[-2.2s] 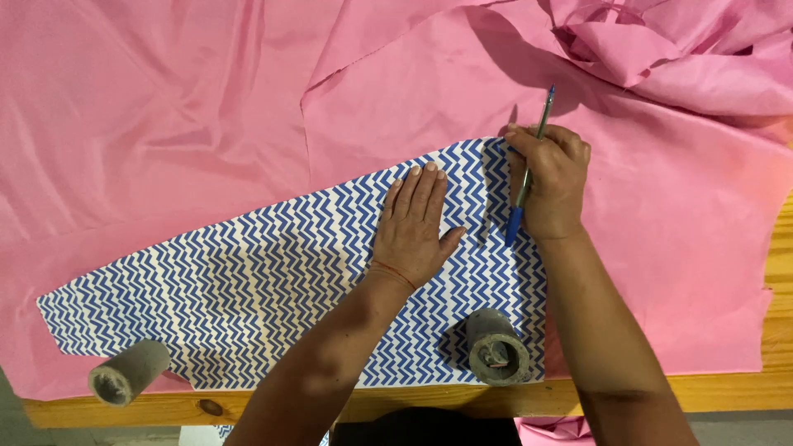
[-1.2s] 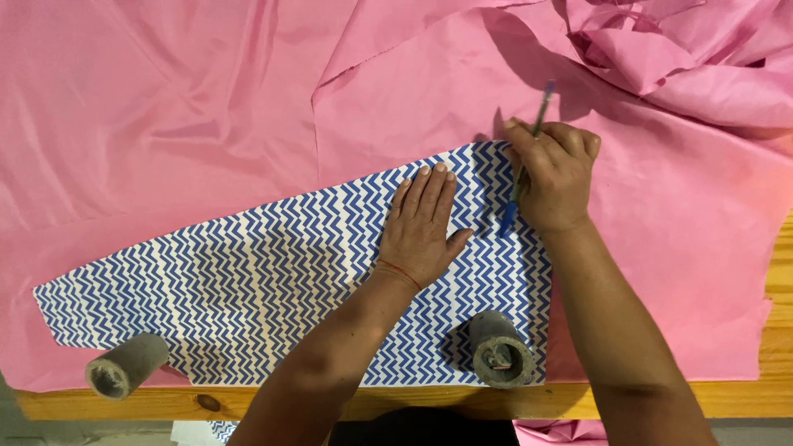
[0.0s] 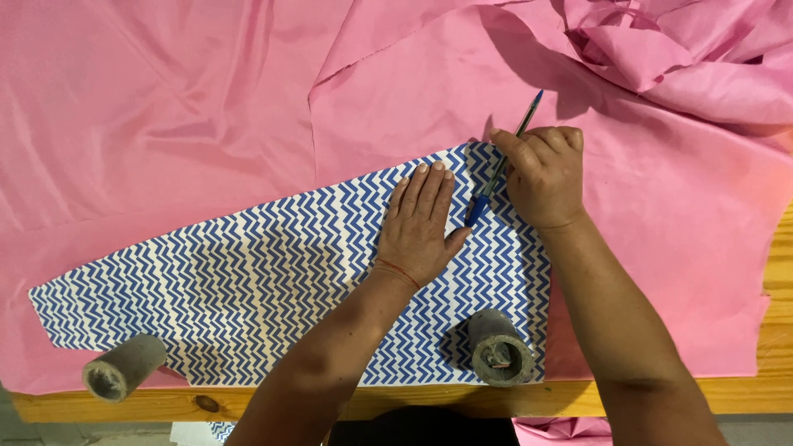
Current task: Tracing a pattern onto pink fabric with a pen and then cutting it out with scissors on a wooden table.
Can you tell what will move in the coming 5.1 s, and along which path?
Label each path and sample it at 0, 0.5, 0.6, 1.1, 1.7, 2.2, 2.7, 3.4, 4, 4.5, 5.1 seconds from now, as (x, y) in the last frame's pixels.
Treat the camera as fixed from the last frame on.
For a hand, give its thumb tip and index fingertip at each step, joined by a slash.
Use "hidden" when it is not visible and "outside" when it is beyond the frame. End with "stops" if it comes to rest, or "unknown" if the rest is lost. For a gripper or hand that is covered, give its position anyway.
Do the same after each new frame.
blue ballpoint pen: (506, 159) (510, 162) (514, 157) (533, 149) (514, 196) (506, 198) (516, 196) (532, 191) (540, 173) (539, 172) (523, 151)
left hand: (469, 229)/(453, 175) (470, 229)/(453, 176) (470, 229)/(453, 175) (470, 229)/(452, 176) (467, 229)/(449, 176) (463, 230)/(448, 176) (466, 231)/(450, 174) (469, 229)/(451, 175) (470, 226)/(461, 175) (484, 200)/(487, 163) (485, 188)/(484, 163)
right hand: (520, 144)/(497, 130) (523, 144)/(499, 134) (523, 136)/(503, 127) (537, 127)/(529, 118) (475, 172)/(476, 162) (473, 171)/(471, 166) (483, 167)/(481, 161) (499, 162)/(499, 153) (521, 165)/(525, 141) (517, 162)/(523, 140) (504, 135)/(499, 126)

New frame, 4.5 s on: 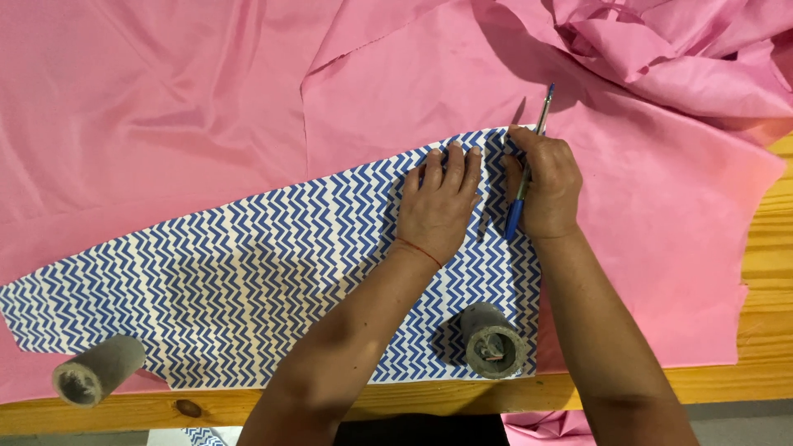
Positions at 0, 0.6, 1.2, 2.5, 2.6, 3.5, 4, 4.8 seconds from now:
blue ballpoint pen: (530, 162) (514, 141) (489, 134) (489, 140) (492, 142) (529, 163) (540, 178) (545, 148)
right hand: (508, 153)/(515, 130) (496, 126)/(491, 117) (467, 131)/(461, 122) (471, 138)/(460, 129) (472, 134)/(463, 129) (515, 137)/(504, 141) (531, 154)/(519, 158) (535, 130)/(529, 128)

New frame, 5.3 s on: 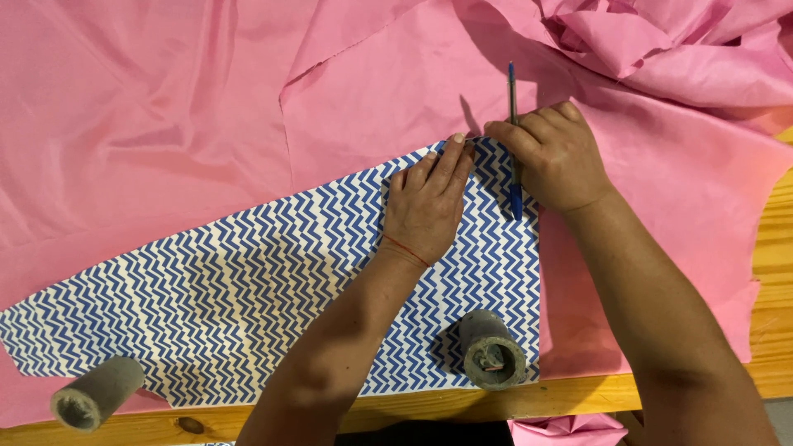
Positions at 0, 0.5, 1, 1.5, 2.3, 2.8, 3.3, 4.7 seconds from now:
blue ballpoint pen: (514, 141) (523, 136) (515, 141) (533, 135) (537, 134) (517, 187) (514, 187) (558, 188)
right hand: (501, 129)/(492, 127) (514, 125)/(503, 123) (506, 128)/(494, 127) (523, 121)/(512, 118) (525, 122)/(519, 119) (486, 164)/(489, 148) (482, 162)/(483, 153) (526, 159)/(531, 154)

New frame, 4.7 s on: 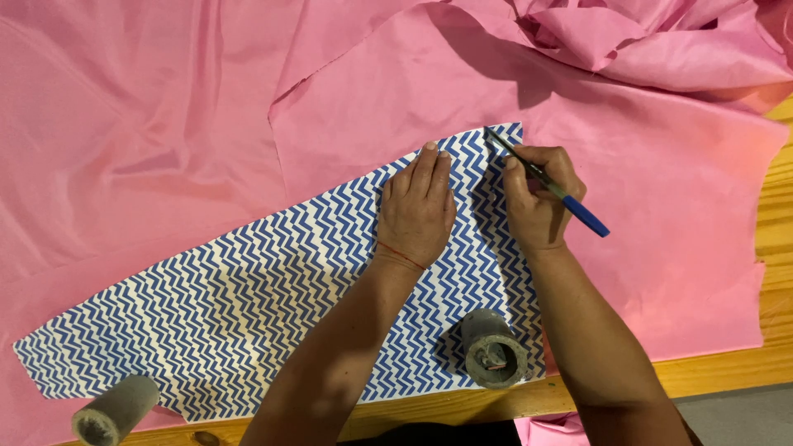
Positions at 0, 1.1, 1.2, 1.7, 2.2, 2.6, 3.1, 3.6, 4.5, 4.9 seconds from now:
blue ballpoint pen: (548, 182) (569, 184) (571, 183) (544, 200) (535, 209) (537, 203) (608, 281) (647, 399) (637, 407) (651, 407)
left hand: (449, 191)/(448, 157) (459, 193)/(457, 153) (459, 193)/(457, 152) (462, 190)/(456, 150) (453, 203)/(442, 164) (542, 427)/(551, 402) (541, 400)/(536, 371) (543, 394)/(544, 373) stops
right hand: (514, 156)/(518, 151) (541, 152)/(544, 151) (544, 152)/(547, 150) (536, 181)/(532, 168) (511, 213)/(507, 206) (517, 212)/(515, 203) (580, 267)/(555, 234) (585, 381)/(593, 381) (578, 391)/(575, 392) (584, 394)/(584, 392)

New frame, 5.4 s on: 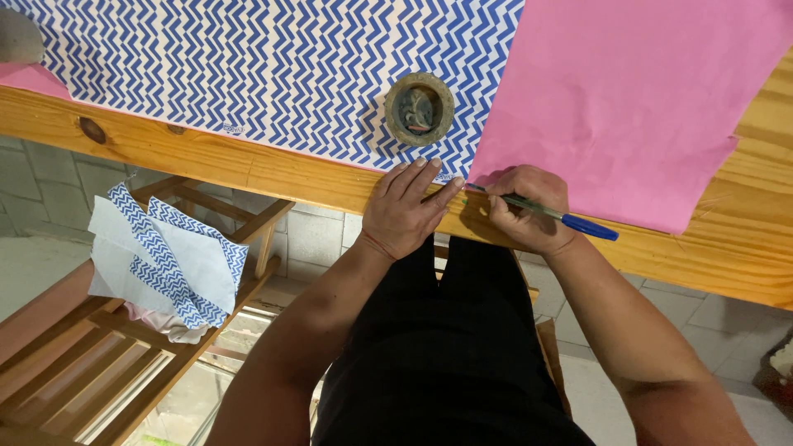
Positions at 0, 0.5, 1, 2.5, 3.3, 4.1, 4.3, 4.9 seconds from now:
blue ballpoint pen: (543, 212) (542, 210) (559, 198) (549, 194) (551, 185) (560, 170) (559, 170) (565, 158)
left hand: (450, 205)/(463, 181) (450, 205)/(463, 180) (450, 207)/(464, 181) (455, 223)/(466, 189) stops
right hand: (490, 188)/(496, 177) (486, 192)/(486, 181) (492, 178)/(497, 169) (491, 175)/(496, 168) (495, 166)/(496, 162) (500, 156)/(502, 149) (499, 151)/(508, 149) (502, 144)/(507, 132)

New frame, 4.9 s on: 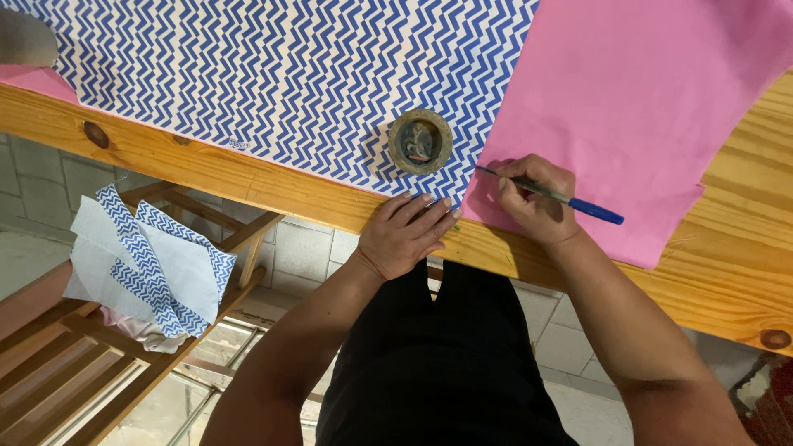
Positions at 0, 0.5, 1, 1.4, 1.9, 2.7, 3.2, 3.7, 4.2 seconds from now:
blue ballpoint pen: (550, 195) (556, 183) (559, 176) (562, 169) (568, 157) (578, 140) (580, 132) (587, 119) (594, 109)
right hand: (493, 177)/(498, 167) (503, 167)/(504, 164) (505, 159)/(504, 156) (512, 155)/(510, 151) (509, 140)/(509, 138) (521, 125)/(519, 120) (524, 119)/(522, 116) (523, 106)/(523, 103) (536, 95)/(535, 92)

